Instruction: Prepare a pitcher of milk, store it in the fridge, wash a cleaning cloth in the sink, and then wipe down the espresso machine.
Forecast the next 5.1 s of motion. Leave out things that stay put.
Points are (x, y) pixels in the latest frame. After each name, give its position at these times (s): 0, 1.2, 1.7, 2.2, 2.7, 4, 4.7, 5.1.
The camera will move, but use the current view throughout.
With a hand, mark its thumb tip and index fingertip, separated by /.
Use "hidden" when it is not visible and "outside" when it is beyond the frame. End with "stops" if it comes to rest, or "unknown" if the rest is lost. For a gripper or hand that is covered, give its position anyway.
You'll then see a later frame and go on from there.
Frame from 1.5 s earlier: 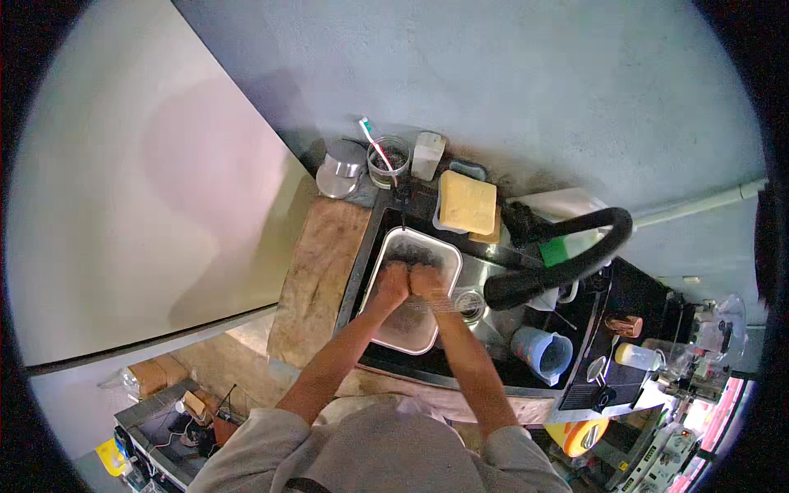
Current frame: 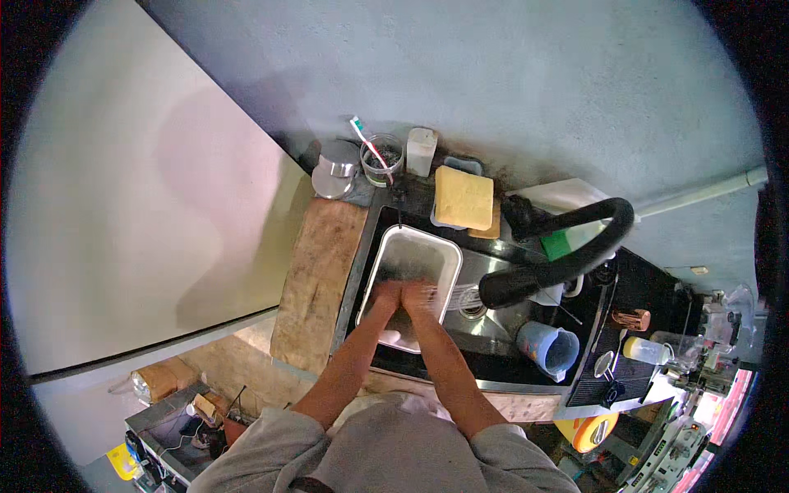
grey and yellow cleaning cloth: hidden hidden (419, 281) (420, 270) (402, 260) (413, 266) hidden hidden
left hand: (387, 295)/(384, 291) (398, 278)/(392, 275) (397, 288)/(391, 275) (399, 277)/(395, 275) (400, 272)/(393, 258) (399, 278)/(398, 267) (409, 278)/(406, 277) (395, 270)/(390, 257)
right hand: (397, 284)/(403, 283) (408, 271)/(413, 260) (438, 288)/(441, 275) (410, 275)/(410, 271) (413, 270)/(417, 263) (414, 264)/(416, 258) (422, 283)/(422, 276) (398, 261)/(402, 258)

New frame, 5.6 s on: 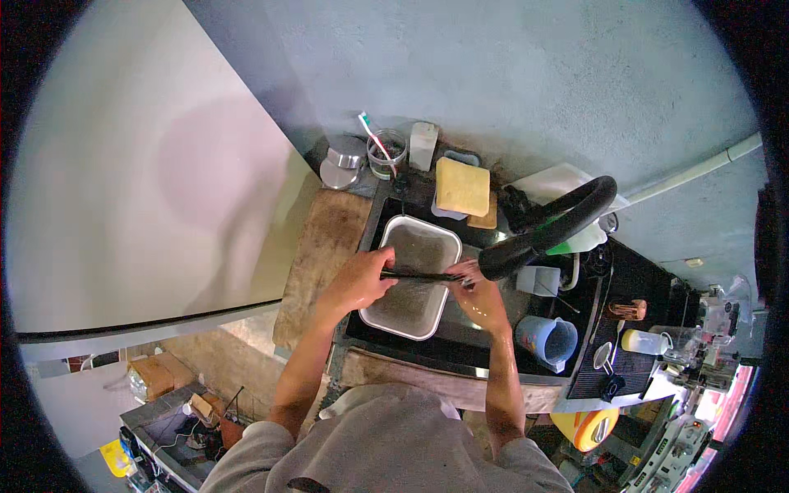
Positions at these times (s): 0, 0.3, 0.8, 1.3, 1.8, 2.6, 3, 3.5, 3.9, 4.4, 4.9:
grey and yellow cleaning cloth: (422, 276) (415, 280) (408, 255) (437, 274) (483, 309) (512, 289) (498, 292) (502, 309) (483, 307) (481, 297) (503, 307)
left hand: (399, 282)/(392, 265) (410, 288)/(407, 284) (407, 273)/(403, 262) (437, 276)/(426, 269) (476, 330)/(474, 283) (514, 294)/(533, 264) (495, 277)/(491, 246) (501, 306)/(510, 279) (469, 304)/(471, 297) (472, 308)/(465, 311) (505, 290)/(500, 281)
right hand: (451, 282)/(451, 270) (426, 273)/(424, 265) (412, 257)/(417, 257) (440, 278)/(440, 271) (502, 301)/(500, 282) (527, 304)/(528, 272) (499, 294)/(490, 292) (503, 311)/(492, 314) (478, 323)/(484, 325) (490, 312)/(501, 299) (503, 315)/(496, 307)

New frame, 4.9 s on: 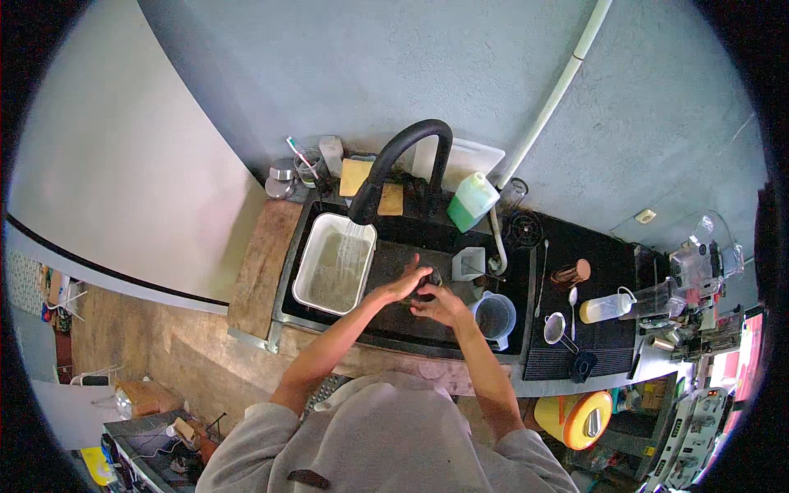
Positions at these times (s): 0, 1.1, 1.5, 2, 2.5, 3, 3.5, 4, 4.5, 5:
grey and yellow cleaning cloth: (427, 285) (420, 276) (424, 277) (425, 282) (426, 263) (424, 264) (432, 267) (435, 278) (422, 256) hidden
left hand: (424, 267)/(426, 266) (421, 264)/(418, 262) (441, 254)/(449, 259) (449, 251)/(453, 261) (436, 240)/(437, 240) (438, 236)/(443, 239) (453, 245)/(479, 253) (466, 245)/(471, 255) (451, 221)/(458, 234) (448, 214)/(452, 217)
right hand: (421, 287)/(418, 284) (402, 291)/(410, 291) (412, 292)/(409, 292) (406, 284)/(413, 294) (412, 266)/(415, 273) (405, 270)/(413, 277) (425, 281)/(414, 280) (411, 277)/(418, 287) (401, 259)/(413, 270) (407, 250)/(413, 253)

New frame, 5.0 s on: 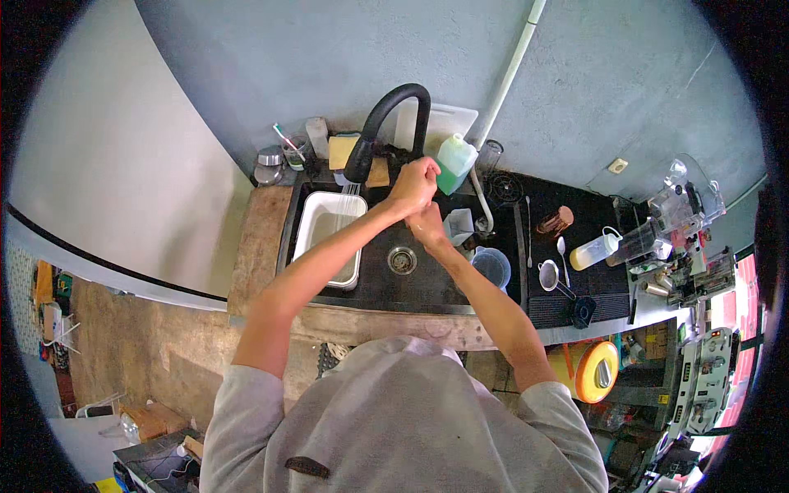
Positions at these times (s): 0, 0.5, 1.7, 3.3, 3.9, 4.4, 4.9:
grey and yellow cleaning cloth: hidden hidden hidden (413, 226) (441, 274) (510, 331) (435, 389)
left hand: (435, 171)/(439, 173) (437, 176)/(435, 175) (427, 207)/(427, 204) (390, 219)/(392, 214) (389, 257)/(394, 222) (477, 372)/(494, 333) (433, 389)/(441, 383)
right hand: (400, 211)/(406, 215) (406, 209)/(413, 209) (406, 243)/(415, 236) (439, 254)/(444, 241) (496, 279)/(476, 250) (562, 321)/(527, 289) (440, 413)/(485, 371)

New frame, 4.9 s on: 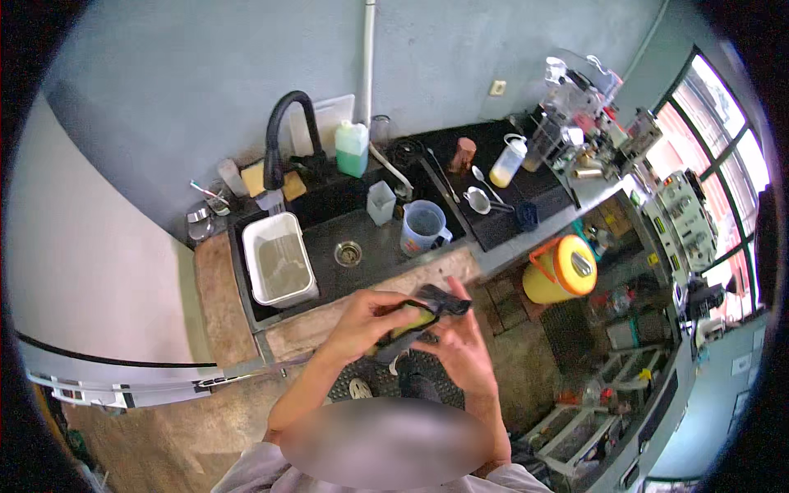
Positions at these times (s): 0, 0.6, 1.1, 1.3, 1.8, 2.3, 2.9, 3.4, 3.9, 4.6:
grey and yellow cleaning cloth: (418, 317) (498, 328) (537, 356) (509, 393) (640, 336) (676, 319) (707, 323) (703, 322) (706, 330) (709, 347)
left hand: (414, 314)/(420, 309) (490, 270)/(483, 267) (512, 333)/(509, 331) (510, 354)/(504, 351) (634, 303)/(632, 303) (683, 285)/(681, 287) (705, 324)/(704, 325) (702, 323)/(701, 325) (702, 324)/(702, 332) (706, 346)/(709, 346)
right hand: (434, 333)/(453, 282) (543, 352)/(541, 350) (549, 380)/(548, 375) (532, 412)/(530, 407) (647, 371)/(645, 371) (687, 357)/(687, 356) (705, 328)/(708, 327) (703, 325)/(709, 322) (712, 338)/(716, 335) (706, 370)/(707, 368)

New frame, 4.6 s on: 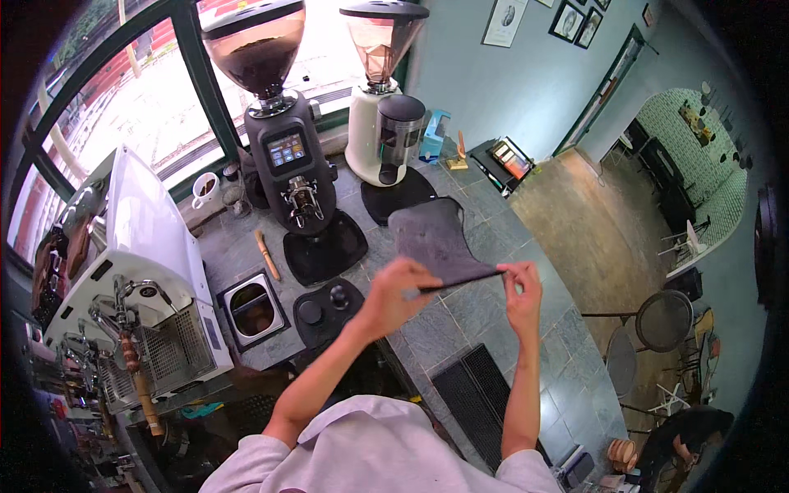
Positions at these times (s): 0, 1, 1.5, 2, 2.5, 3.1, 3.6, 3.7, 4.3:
grey and yellow cleaning cloth: (439, 246) (440, 302) (455, 287) (465, 278) (468, 279) (467, 283) (466, 283) (467, 283) (461, 285)
left hand: (429, 297)/(437, 281) (423, 260)/(419, 240) (434, 262)/(434, 248) (403, 277)/(408, 276) (427, 276)/(428, 268) (416, 287)/(417, 283) (409, 292)/(409, 286) (416, 284)/(415, 278) (433, 241)/(425, 241)
right hand: (506, 275)/(502, 268) (486, 316)/(494, 306) (503, 302)/(512, 289) (501, 325)/(501, 317) (491, 325)/(494, 318) (495, 328)/(497, 323) (494, 328)/(498, 324) (501, 319)/(505, 314) (510, 282)/(511, 276)

